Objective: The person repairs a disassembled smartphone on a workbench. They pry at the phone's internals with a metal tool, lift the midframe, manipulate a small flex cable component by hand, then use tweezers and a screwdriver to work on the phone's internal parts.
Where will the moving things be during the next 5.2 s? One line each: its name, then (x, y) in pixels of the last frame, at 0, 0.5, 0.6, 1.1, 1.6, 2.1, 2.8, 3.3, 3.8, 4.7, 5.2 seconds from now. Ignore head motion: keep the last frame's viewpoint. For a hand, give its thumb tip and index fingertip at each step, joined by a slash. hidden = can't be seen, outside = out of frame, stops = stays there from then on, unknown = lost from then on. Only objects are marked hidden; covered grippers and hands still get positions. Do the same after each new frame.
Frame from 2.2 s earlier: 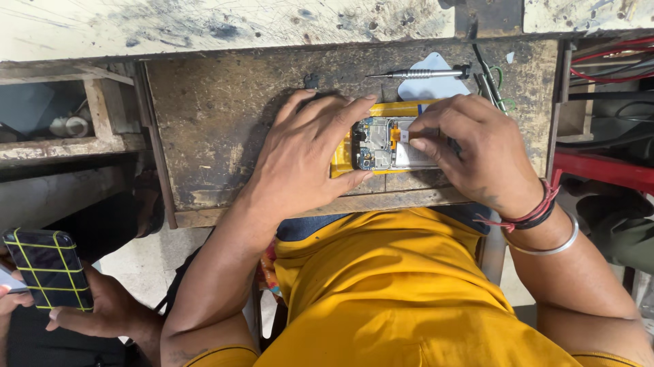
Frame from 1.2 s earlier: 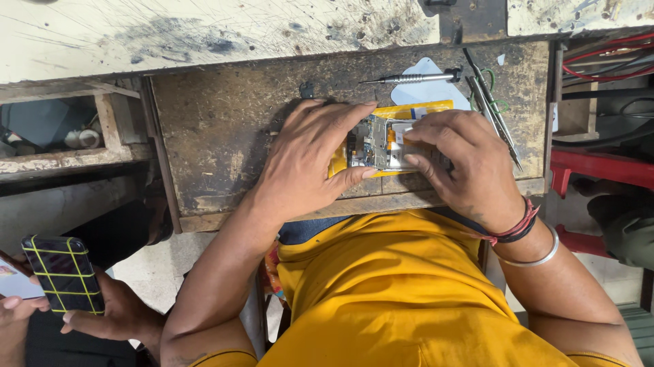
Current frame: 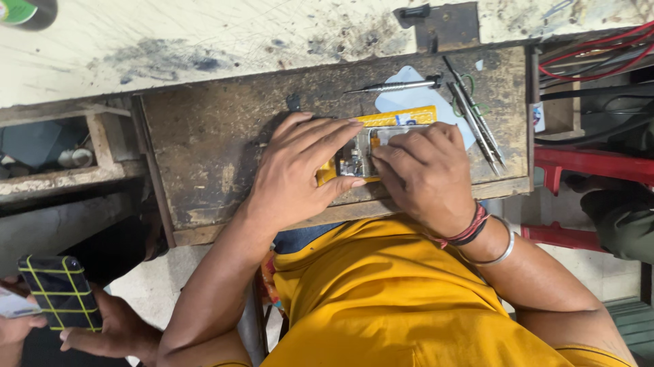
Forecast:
phone motherboard with metal shields: (354, 155) (371, 88) (387, 72) (452, 33) (473, 33) (498, 21) (470, 63) (467, 69) (485, 40) outside outside
left hand: (366, 193)/(359, 128) (391, 69)/(385, 23) (416, 40)/outside outside outside outside outside outside outside unknown
right hand: (381, 167)/(382, 157) (404, 57)/(407, 45) (426, 28)/(429, 16) outside outside outside outside outside outside unknown

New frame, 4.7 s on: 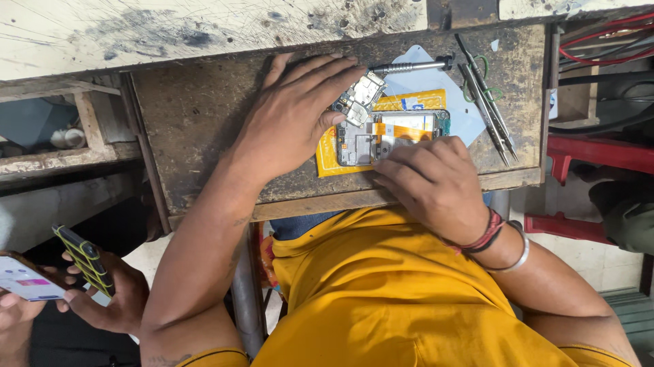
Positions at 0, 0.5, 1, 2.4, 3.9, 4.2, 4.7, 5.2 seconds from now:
phone motherboard with metal shields: (360, 98) (239, 179) stops
left hand: (339, 121)/(356, 72) (268, 153)/(258, 85) (273, 164)/(267, 128) (239, 205)/(238, 198) (239, 223)/(236, 213) (243, 223)/(240, 213) (239, 216)/(237, 208) (231, 209)/(229, 202)
right hand: (383, 184)/(381, 167) (294, 169)/(278, 159) (283, 169)/(278, 165) (295, 186)/(295, 185) (274, 211)/(274, 203) (268, 221)/(263, 207) (262, 213)/(259, 195) (251, 205)/(250, 188)

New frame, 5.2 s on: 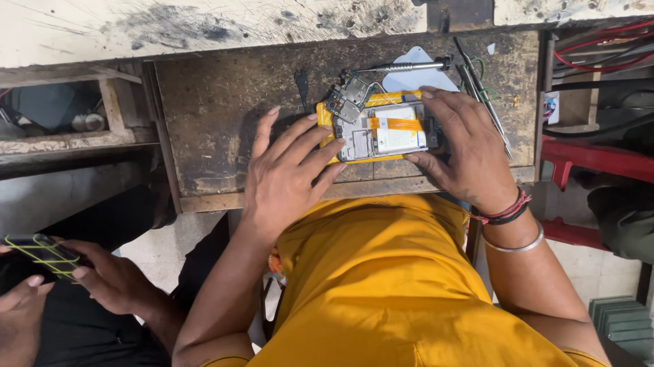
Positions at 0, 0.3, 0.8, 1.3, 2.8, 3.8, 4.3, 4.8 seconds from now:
small gold flex cable component: hidden hidden hidden hidden hidden outside (522, 145) (447, 174)
left hand: (342, 166)/(338, 143) (334, 168)/(333, 149) (339, 173)/(347, 159) (339, 166)/(350, 158) (335, 150)/(335, 135) (349, 149)/(347, 133) (355, 159)/(371, 150) (442, 185)/(448, 162)
right hand: (406, 158)/(425, 94) (395, 160)/(413, 102) (394, 162)/(410, 106) (392, 160)/(406, 104) outside outside (596, 129)/(512, 103) (513, 147)/(420, 141)

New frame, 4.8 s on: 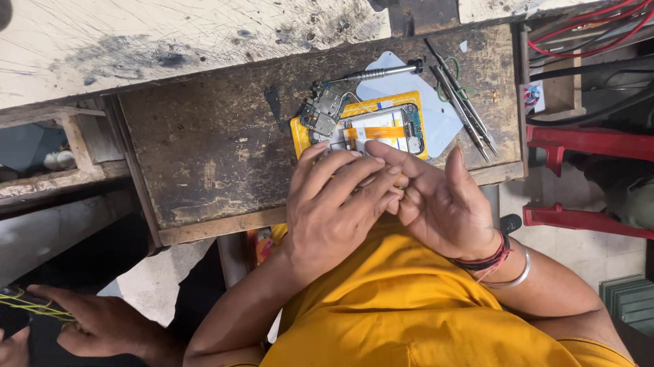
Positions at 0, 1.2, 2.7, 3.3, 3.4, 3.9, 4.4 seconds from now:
small gold flex cable component: (400, 185) (379, 188) (391, 194) (392, 197) (392, 197) (390, 201) (390, 203)
left hand: (393, 198)/(394, 172) (372, 195)/(374, 182) (388, 197)/(382, 194) (389, 201)/(384, 197) (389, 201)/(384, 197) (388, 205)/(382, 201) (387, 206)/(380, 202)
right hand: (463, 148)/(369, 151) (396, 187)/(388, 184) (399, 198)/(400, 192) (399, 201)/(401, 193) (398, 200)/(401, 193) (397, 204)/(399, 196) (396, 206)/(396, 198)

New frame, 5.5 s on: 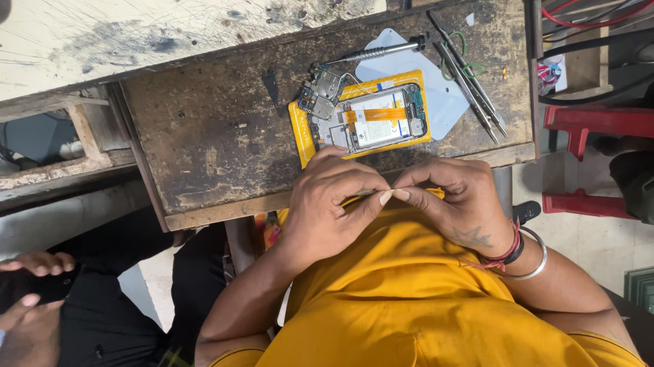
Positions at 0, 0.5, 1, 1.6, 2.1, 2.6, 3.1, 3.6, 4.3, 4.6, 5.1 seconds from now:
small gold flex cable component: (391, 191) (394, 190) (394, 189) (394, 190) (393, 191) (396, 191) (397, 182) (390, 185) (393, 202) (395, 209) (393, 218)
left hand: (389, 195)/(384, 190) (389, 193)/(384, 191) (390, 191)/(385, 188) (389, 192)/(384, 189) (390, 192)/(383, 191) (393, 193)/(386, 188) (393, 187)/(389, 177) (383, 186)/(382, 178) (332, 241)/(336, 223) (382, 222)/(377, 201) (389, 221)/(378, 214)
right hand: (399, 194)/(401, 186) (402, 195)/(402, 187) (402, 192)/(402, 184) (400, 195)/(402, 187) (400, 194)/(403, 187) (402, 195)/(405, 187) (404, 186)/(411, 179) (401, 193)/(405, 185) (464, 194)/(466, 194) (406, 213)/(408, 206) (399, 225)/(399, 211)

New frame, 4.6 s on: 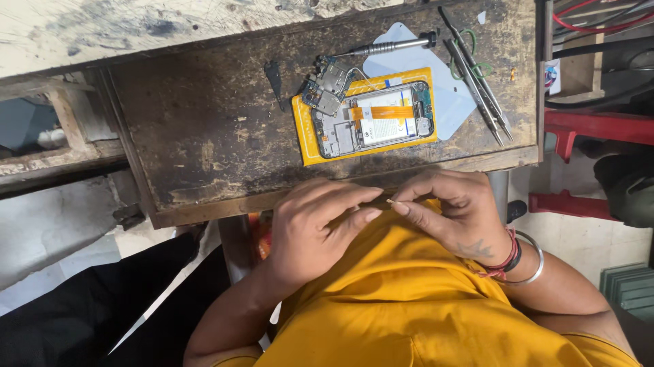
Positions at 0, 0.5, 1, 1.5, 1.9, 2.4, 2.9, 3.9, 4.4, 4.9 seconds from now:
small gold flex cable component: (390, 201) (389, 209) (384, 217) (384, 227) (385, 231) (385, 231) (382, 184) (374, 167) (374, 165) (367, 167)
left hand: (378, 214)/(373, 191) (385, 213)/(373, 205) (377, 217)/(366, 207) (379, 224)/(368, 215) (380, 228)/(369, 219) (380, 228)/(370, 218) (351, 191)/(340, 172) (355, 189)/(357, 169) (349, 191)/(364, 169) (340, 194)/(359, 173)
right hand: (402, 205)/(404, 198) (394, 217)/(395, 202) (397, 226)/(391, 216) (396, 232)/(388, 225) (393, 237)/(387, 233) (397, 237)/(390, 234) (394, 197)/(397, 184) (401, 184)/(380, 165) (403, 183)/(382, 164) (398, 189)/(376, 167)

